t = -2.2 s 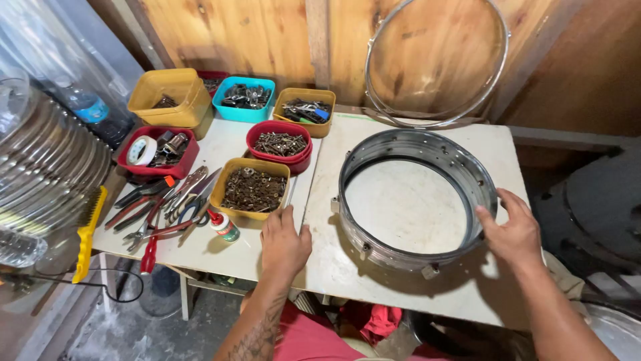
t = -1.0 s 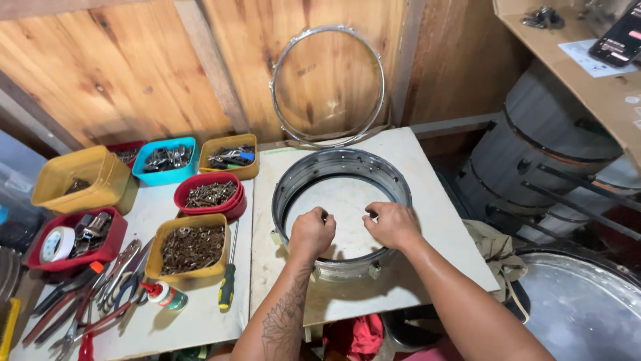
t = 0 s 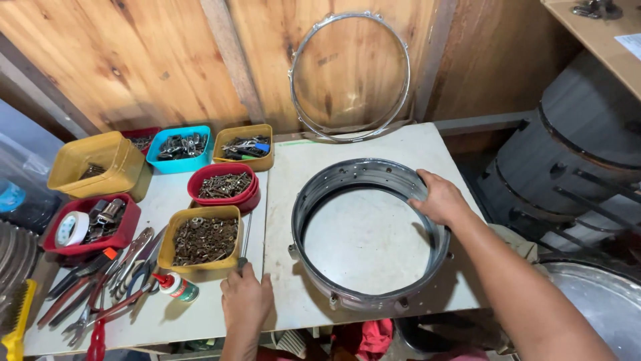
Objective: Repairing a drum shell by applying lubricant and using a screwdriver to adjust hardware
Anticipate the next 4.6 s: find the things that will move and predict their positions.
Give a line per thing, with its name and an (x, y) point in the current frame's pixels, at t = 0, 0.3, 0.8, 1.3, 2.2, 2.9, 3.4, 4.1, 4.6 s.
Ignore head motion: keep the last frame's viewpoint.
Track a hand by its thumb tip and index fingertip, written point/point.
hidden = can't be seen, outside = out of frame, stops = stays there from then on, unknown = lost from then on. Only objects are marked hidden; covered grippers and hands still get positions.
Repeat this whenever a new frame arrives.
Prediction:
black and yellow screwdriver: (242, 263) (242, 262) (266, 246) (364, 222) (367, 219) (366, 217) (369, 211) (372, 217) (366, 216)
left hand: (266, 274)/(250, 269) (246, 281)/(239, 269) (276, 252)/(262, 232) (368, 235)/(356, 230) (368, 234)/(358, 232) (366, 232)/(359, 231) (375, 223)/(378, 230) (373, 224)/(370, 235) (376, 226)/(371, 241)
right hand: (410, 201)/(419, 169) (412, 198)/(421, 170) (413, 199)/(421, 172) (417, 195)/(424, 178) (386, 157)/(391, 167) (387, 157)/(393, 167) (385, 157)/(391, 165) (384, 158)/(389, 166) (395, 148)/(399, 156)

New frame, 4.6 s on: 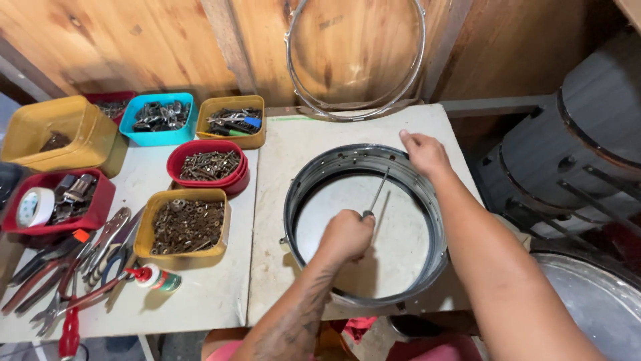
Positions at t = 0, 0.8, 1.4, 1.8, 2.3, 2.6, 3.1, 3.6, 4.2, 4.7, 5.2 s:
metal drum shell: (365, 225) (370, 227) (367, 224) (371, 175) (376, 152) (378, 142) (385, 138) (367, 206) (362, 217) (362, 211) (363, 206)
black and yellow screwdriver: (369, 213) (232, 257) (221, 259) stops
left hand: (379, 225)/(371, 238) (234, 279)/(221, 262) (243, 293)/(227, 274) (262, 301)/(253, 280) (271, 304)/(263, 286) (272, 307)/(266, 288) (279, 311)/(267, 291) (278, 317)/(267, 302) (285, 317)/(272, 301) (279, 268)/(266, 249) (327, 220)/(320, 216)
right hand: (402, 132)/(405, 140) (428, 263)/(429, 250) (373, 271)/(380, 256) (391, 151)/(396, 143) (404, 112)/(407, 113) (411, 94)/(413, 96) (428, 88)/(430, 93) (401, 215)/(416, 187) (371, 285)/(376, 268) (410, 221)/(411, 213) (397, 209)/(400, 200)

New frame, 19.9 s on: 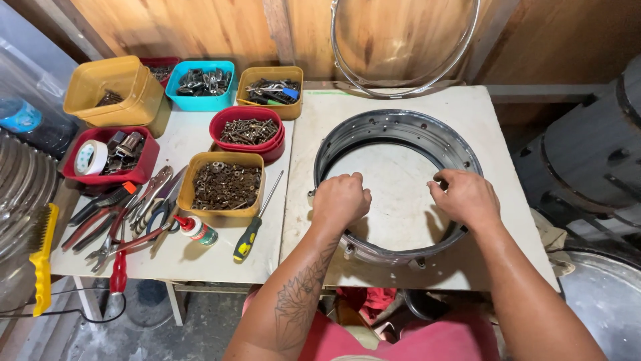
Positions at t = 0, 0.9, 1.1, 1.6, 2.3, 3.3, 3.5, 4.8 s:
left hand: (366, 196)/(355, 192) (366, 195)/(353, 191) (366, 195)/(353, 191) (366, 195)/(353, 190) (366, 195)/(353, 191) (366, 195)/(354, 190) (366, 195)/(354, 190) (215, 236)/(169, 232)

